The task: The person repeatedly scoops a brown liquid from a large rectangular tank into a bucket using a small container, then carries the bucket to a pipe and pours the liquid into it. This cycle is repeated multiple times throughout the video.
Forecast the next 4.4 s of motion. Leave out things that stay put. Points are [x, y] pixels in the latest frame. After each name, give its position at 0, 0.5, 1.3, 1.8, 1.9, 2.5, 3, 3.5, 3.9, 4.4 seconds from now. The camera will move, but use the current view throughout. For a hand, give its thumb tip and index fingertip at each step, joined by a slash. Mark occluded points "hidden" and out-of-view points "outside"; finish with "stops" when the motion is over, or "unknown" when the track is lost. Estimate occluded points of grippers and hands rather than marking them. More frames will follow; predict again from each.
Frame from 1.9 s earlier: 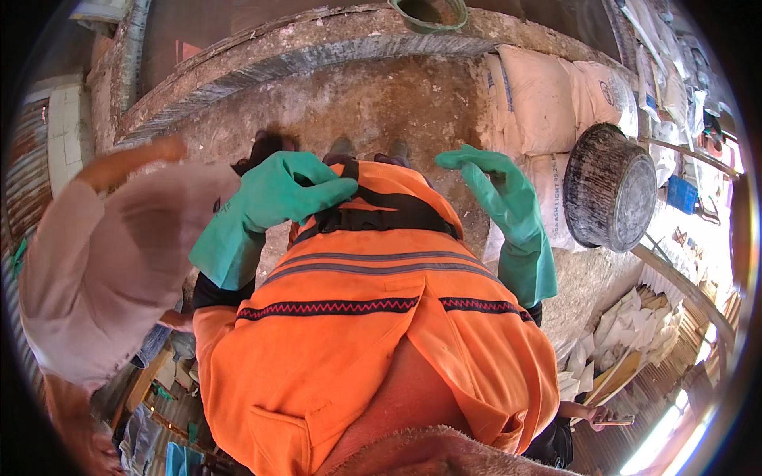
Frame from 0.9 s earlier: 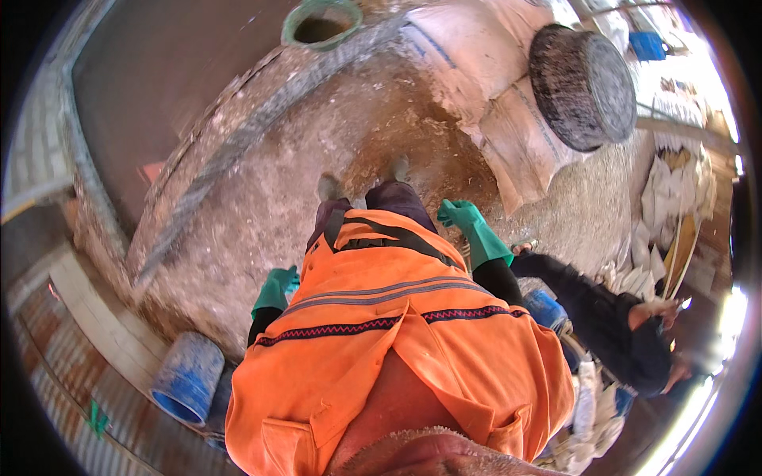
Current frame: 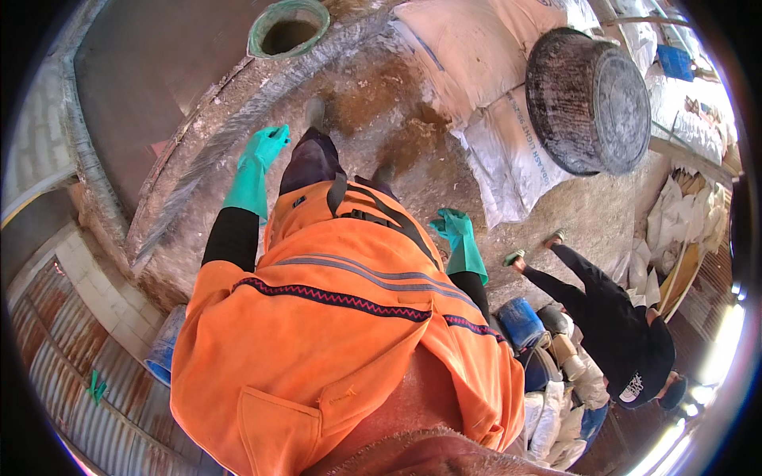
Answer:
green plastic bucket with wire handle: [288, 31] [288, 31] [288, 31] [285, 26] [276, 17] [227, 4] outside outside outside hidden
left hand: [287, 128]/[287, 135] [260, 66]/[258, 76] [265, 69]/[264, 77] [268, 57]/[269, 60] [261, 41]/[263, 40] [217, 82]/[228, 87] [186, 37]/[194, 38] [166, 92]/[175, 103] [89, 152]/[105, 155] [56, 158]/[68, 159]
right hand: [443, 211]/[440, 212] [448, 110]/[440, 124] outside/[407, 5] [275, 29]/[281, 39] [260, 24]/[259, 38] [208, 5]/[216, 21] outside outside unknown

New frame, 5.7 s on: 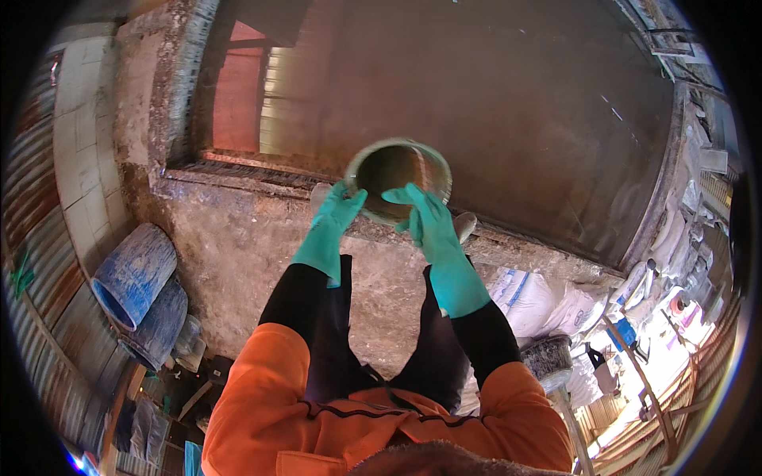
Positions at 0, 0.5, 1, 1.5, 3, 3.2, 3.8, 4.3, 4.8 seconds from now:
green plastic bucket with wire handle: [398, 181] [307, 130] [379, 131] [495, 152] [621, 309] [627, 316] [644, 324] [646, 318] [656, 319]
left hand: [363, 193]/[354, 185] [314, 146]/[308, 149] [389, 144]/[384, 143] [340, 180]/[329, 182] [503, 293]/[483, 294] [529, 314]/[510, 314] [589, 297]/[576, 294] [621, 310]/[614, 305] [631, 296]/[628, 285]
right hand: [417, 189]/[398, 199] [330, 130]/[326, 138] [422, 126]/[416, 128] [492, 153]/[483, 160] [629, 301]/[621, 305] [632, 310]/[625, 315] [648, 321]/[643, 322] [648, 314]/[643, 318] [658, 316]/[654, 320]

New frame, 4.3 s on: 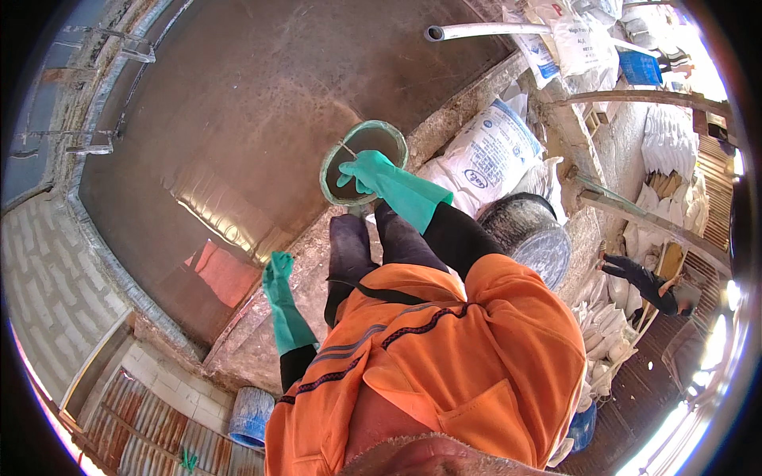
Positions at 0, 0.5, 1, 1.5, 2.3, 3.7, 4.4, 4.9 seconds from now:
green plastic bucket with wire handle: [363, 163] [388, 125] [421, 83] [436, 54] [430, 48] [434, 43] [435, 38] [436, 35]
left hand: [273, 257]/[281, 252] [341, 172]/[333, 167] [388, 124]/[389, 124] [410, 89]/[404, 100] [411, 82]/[407, 88] [412, 73]/[409, 80] [418, 64]/[412, 71] [418, 58]/[414, 66]
right hand: [345, 166]/[345, 181] [376, 124]/[377, 140] [416, 89]/[423, 100] [437, 52]/[443, 61] [432, 45]/[439, 54] [432, 38]/[436, 48] stops

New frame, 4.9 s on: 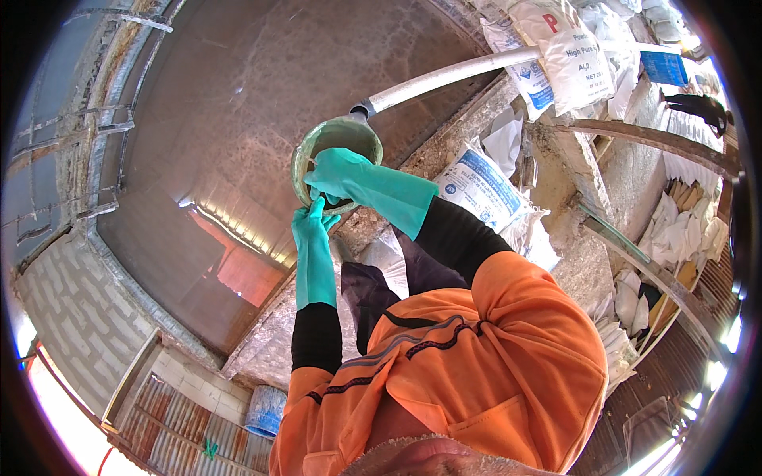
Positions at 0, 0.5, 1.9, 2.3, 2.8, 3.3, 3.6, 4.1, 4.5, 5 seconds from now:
green plastic bucket with wire handle: [337, 162] [336, 161] [335, 156] [333, 153] [339, 148] [327, 147] [331, 164] [311, 220] [242, 288] [205, 315]
left hand: [319, 198]/[318, 203] [317, 194]/[317, 200] [317, 177]/[317, 186] [324, 174]/[321, 177] [332, 171]/[327, 166] [335, 158]/[342, 157] [320, 202]/[329, 198] [303, 351]/[309, 352] [321, 374]/[327, 374] [282, 397]/[291, 397]
right hand: [315, 187]/[325, 194] [310, 185]/[324, 184] [312, 172]/[322, 168] [315, 163]/[328, 165] [323, 158]/[334, 163] [339, 147]/[344, 152] [339, 147]/[347, 158] [278, 195]/[284, 193] [215, 270]/[220, 279] [194, 313]/[202, 315]

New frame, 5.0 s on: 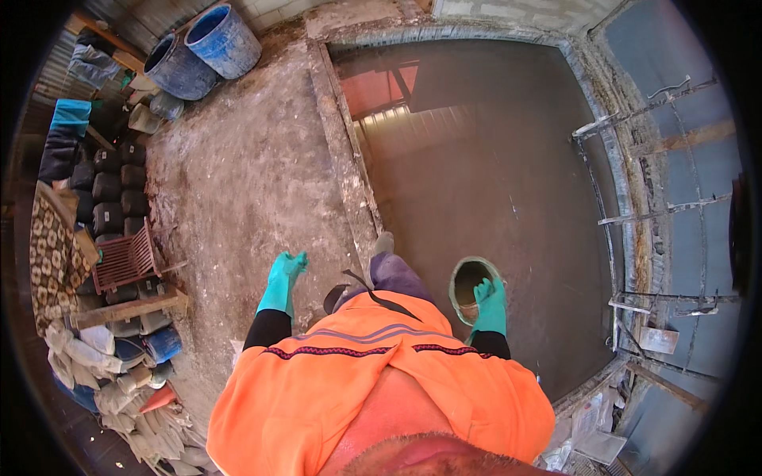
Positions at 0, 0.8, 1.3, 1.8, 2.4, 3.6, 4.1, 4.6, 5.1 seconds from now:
green plastic bucket with wire handle: [476, 290] [388, 104] [373, 103] [380, 143] [428, 214] [453, 319] [461, 417] [470, 455] [469, 444]
left hand: [290, 263]/[282, 271] [364, 104]/[361, 100] [364, 108]/[358, 109] [377, 153]/[373, 151] [362, 130]/[361, 126] [402, 184]/[399, 183] [438, 277]/[435, 276] [459, 396]/[461, 382] [460, 423]/[456, 418]
right hand: [488, 277]/[477, 278] [408, 85]/[389, 88] [382, 109]/[371, 110] [399, 159]/[392, 159] [424, 207]/[417, 209] [460, 307]/[452, 305] [470, 404]/[466, 403] [474, 448]/[469, 449] [474, 454]/[470, 454]

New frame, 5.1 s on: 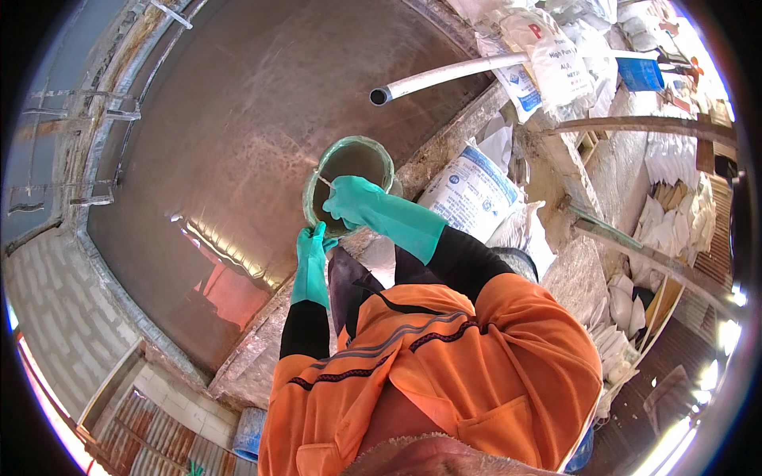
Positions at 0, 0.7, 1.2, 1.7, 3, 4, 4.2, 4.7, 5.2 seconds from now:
green plastic bucket with wire handle: [349, 184] [366, 135] [367, 132] [366, 129] [362, 124] [360, 119] [360, 117] [362, 111] [365, 105]
left hand: [321, 223]/[320, 228] [345, 175]/[344, 181] [347, 171]/[346, 177] [346, 164]/[344, 172] [345, 152]/[343, 162] [344, 137]/[343, 150] [346, 134]/[345, 146] [349, 122]/[349, 136] [359, 112]/[357, 125]
right hand: [332, 214]/[338, 214] [366, 152]/[368, 150] [373, 148]/[371, 146] [375, 143]/[370, 140] [374, 142]/[366, 135] [367, 136]/[362, 132] [368, 131]/[362, 128] [368, 123]/[362, 121] [365, 108]/[361, 111]

